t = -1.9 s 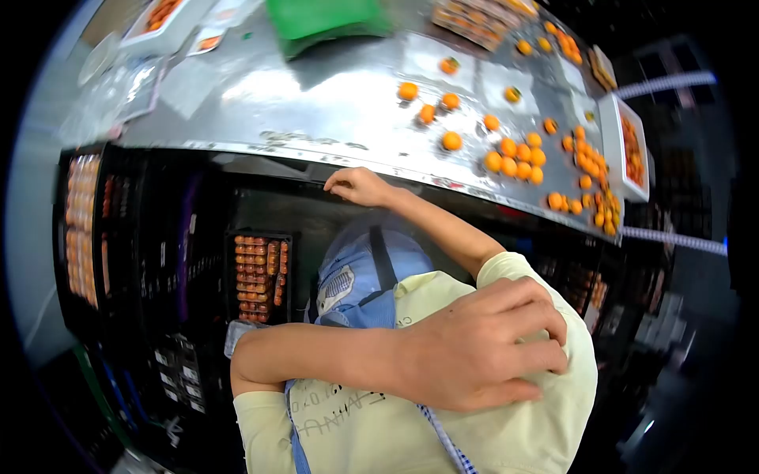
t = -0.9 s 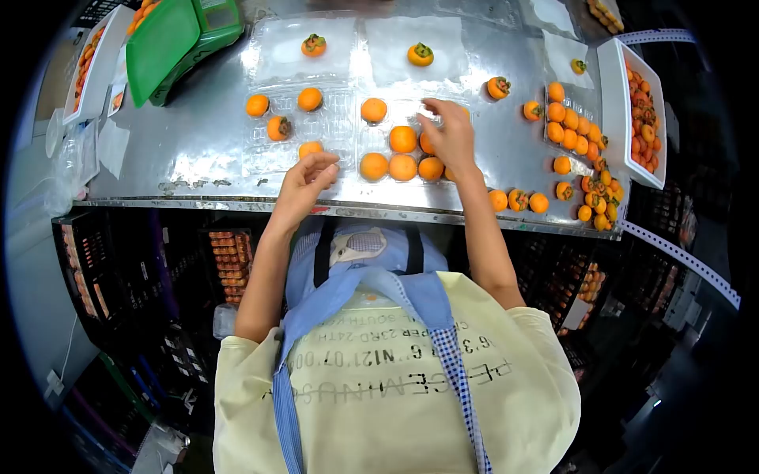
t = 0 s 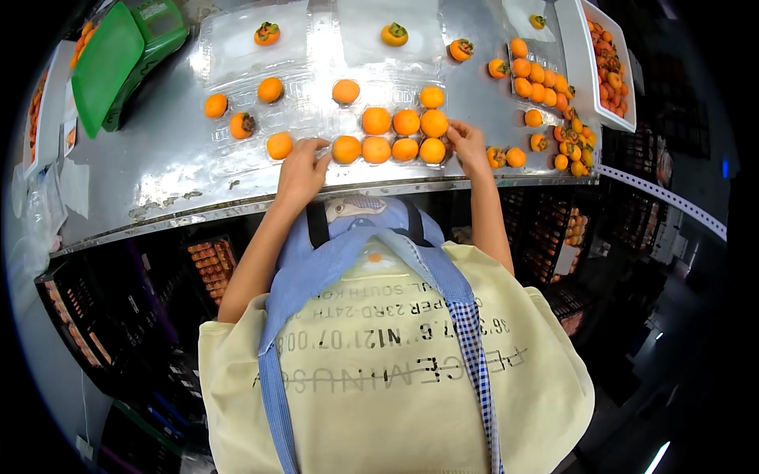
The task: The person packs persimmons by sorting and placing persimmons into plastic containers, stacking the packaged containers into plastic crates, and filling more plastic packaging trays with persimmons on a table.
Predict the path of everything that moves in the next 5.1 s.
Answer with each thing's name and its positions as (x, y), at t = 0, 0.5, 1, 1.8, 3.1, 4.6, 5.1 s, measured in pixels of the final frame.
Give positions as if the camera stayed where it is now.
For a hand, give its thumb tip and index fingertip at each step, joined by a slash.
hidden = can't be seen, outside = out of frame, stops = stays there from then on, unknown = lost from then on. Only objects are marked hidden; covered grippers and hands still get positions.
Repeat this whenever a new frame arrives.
orange persimmon: (432, 97) (439, 101) (439, 103) (422, 113) (419, 112) (432, 95) (391, 97)
orange persimmon: (345, 91) (345, 91) (345, 91) (345, 91) (345, 91) (345, 91) (358, 102)
left hand: (327, 157)/(324, 144) (337, 163)/(333, 151) (343, 153)/(334, 142) (432, 134)/(417, 93) (420, 126)/(412, 96) (371, 103)/(371, 92) (363, 111)/(369, 89)
right hand: (447, 126)/(441, 123) (450, 107)/(454, 92) (438, 109)/(444, 91) (442, 132)/(449, 96) (428, 123)/(422, 93) (425, 110)/(425, 85) (392, 109)/(391, 85)

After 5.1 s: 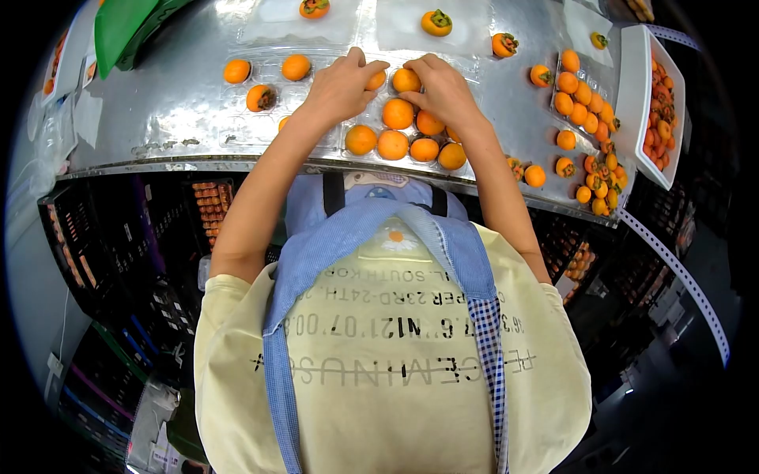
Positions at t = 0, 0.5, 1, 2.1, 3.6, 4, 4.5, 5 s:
orange persimmon: (374, 78) (379, 80) (371, 76) (391, 103) (393, 101) (389, 98) (387, 95) (384, 92)
left hand: (372, 89)/(384, 67) (369, 91)/(385, 72) (369, 87)/(377, 63) (386, 104)/(393, 78) (395, 122)/(383, 85) (388, 119)/(379, 79) (385, 111)/(378, 76) (382, 100)/(385, 78)
right hand: (406, 93)/(410, 67) (424, 86)/(420, 70) (432, 91)/(429, 82) (385, 124)/(393, 86) (390, 110)/(401, 83) (388, 117)/(398, 81) stops

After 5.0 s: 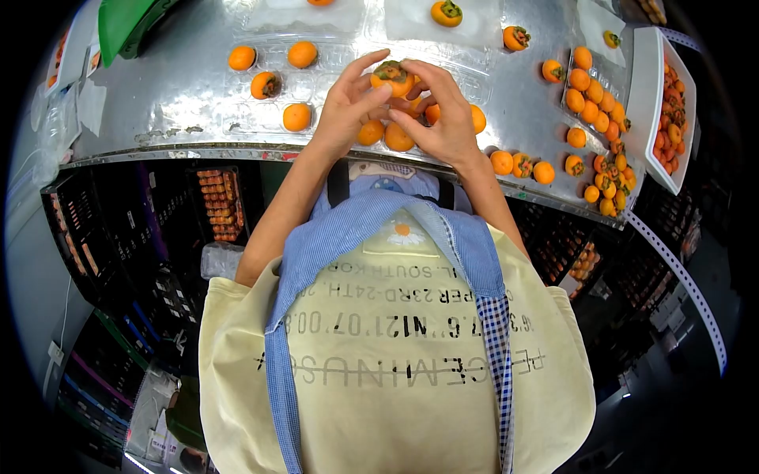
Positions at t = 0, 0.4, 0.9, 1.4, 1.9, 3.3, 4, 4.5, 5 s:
orange persimmon: (391, 79) (400, 90) (388, 93) (383, 67) (374, 68) stops
orange persimmon: (370, 132) (370, 132) (370, 132) (370, 132) (370, 132) (384, 109) (385, 102) (381, 103) (366, 104)
left hand: (389, 88)/(393, 66) (391, 85)/(400, 79) (375, 73)/(392, 87) (332, 78)/(339, 76) (341, 103)/(344, 96) (345, 105)/(379, 89) (358, 106)/(384, 84) (354, 106)/(379, 84) (375, 125)/(358, 75)
right hand: (397, 110)/(403, 73) (400, 101)/(408, 78) (393, 111)/(398, 74) (380, 79)/(391, 51) (373, 78)/(381, 53) (384, 143)/(394, 85) (377, 126)/(394, 85) (387, 116)/(396, 90) (399, 112)/(406, 81)

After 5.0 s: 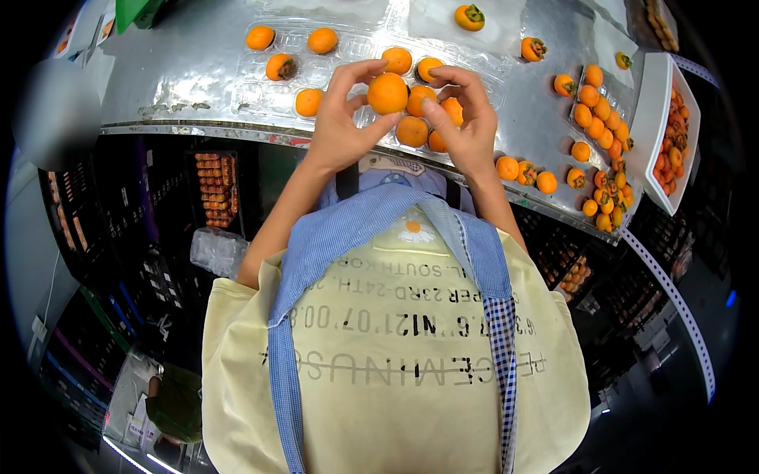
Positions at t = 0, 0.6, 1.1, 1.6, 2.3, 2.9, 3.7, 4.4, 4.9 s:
orange persimmon: (388, 94) (409, 95) (387, 91) stops
orange persimmon: (421, 101) (421, 101) (421, 101) (421, 101) (420, 102) (443, 107) (433, 121) (428, 113) (416, 111)
left hand: (396, 116)/(384, 65) (393, 121)/(396, 77) (355, 115)/(359, 94) (368, 118)/(373, 98) (383, 119)/(389, 105) (431, 106)/(437, 81) (412, 113)/(438, 93) (423, 127)/(436, 84) (412, 132)/(429, 82)
right hand: (423, 104)/(432, 76) (397, 112)/(416, 78) (379, 104)/(393, 79) (424, 109)/(446, 92) (418, 114)/(423, 85) (442, 138)/(464, 92) (427, 140)/(446, 103) (449, 124)/(446, 103) (415, 137)/(432, 92)

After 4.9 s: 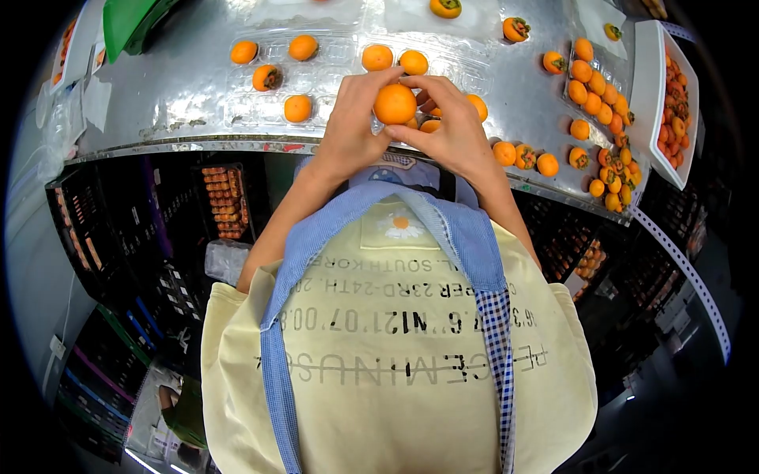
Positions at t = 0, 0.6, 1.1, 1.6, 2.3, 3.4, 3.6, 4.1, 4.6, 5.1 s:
orange persimmon: (395, 104) (372, 124) stops
orange persimmon: (433, 100) (433, 100) (433, 100) (435, 104) (443, 95) (525, 121) (548, 121) (627, 73) (607, 66) (574, 70)
left hand: (394, 125)/(400, 73) (343, 119)/(341, 105) (346, 124)/(341, 113) (362, 113)/(362, 87) (389, 111)/(391, 93) (499, 105)/(500, 106) (525, 106)/(528, 110) (496, 111)/(496, 106) (484, 117)/(484, 109) (421, 32)/(405, 18)
right hand: (395, 129)/(406, 82) (369, 138)/(381, 104) (361, 136)/(376, 108) (420, 104)/(439, 85) (442, 116)/(451, 83) (518, 121)/(516, 98) (524, 133)/(544, 100) (605, 70)/(615, 55) (598, 68)/(599, 51) outside

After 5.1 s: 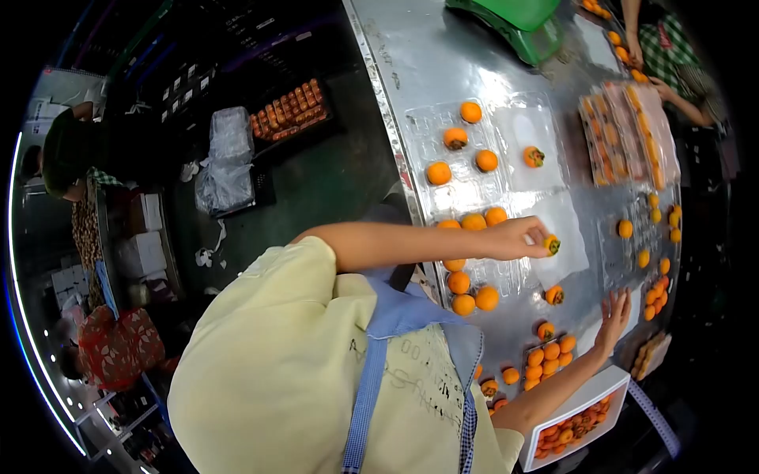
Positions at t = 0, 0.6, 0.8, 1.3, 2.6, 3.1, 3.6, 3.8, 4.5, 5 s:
clear plastic pack of persimmons: (650, 134) (650, 134) (653, 136) (668, 127) (252, 114) (265, 106) (271, 106) (262, 115) (262, 130) (276, 144)
clear plastic pack of persimmons: (626, 134) (626, 134) (631, 141) (646, 142) (267, 91) (280, 89) (276, 94) (267, 105) (262, 117) (265, 115)
left hand: (544, 256)/(543, 239) (625, 70)/(599, 59) (644, 84)/(629, 98) (658, 98)/(656, 95) (235, 117)/(259, 110) (250, 123)/(270, 124) (273, 128)/(281, 135) (271, 128)/(280, 135) (261, 131)/(270, 130) (269, 137)/(272, 138)
right hand: (624, 296)/(626, 288) (677, 212)/(656, 215) (679, 182)/(657, 177) (691, 171)/(681, 168) (241, 103)/(264, 70) (253, 88)/(268, 65) (274, 101)/(280, 79) (269, 111)/(267, 94) (266, 120)/(257, 108) (263, 116)/(264, 106)

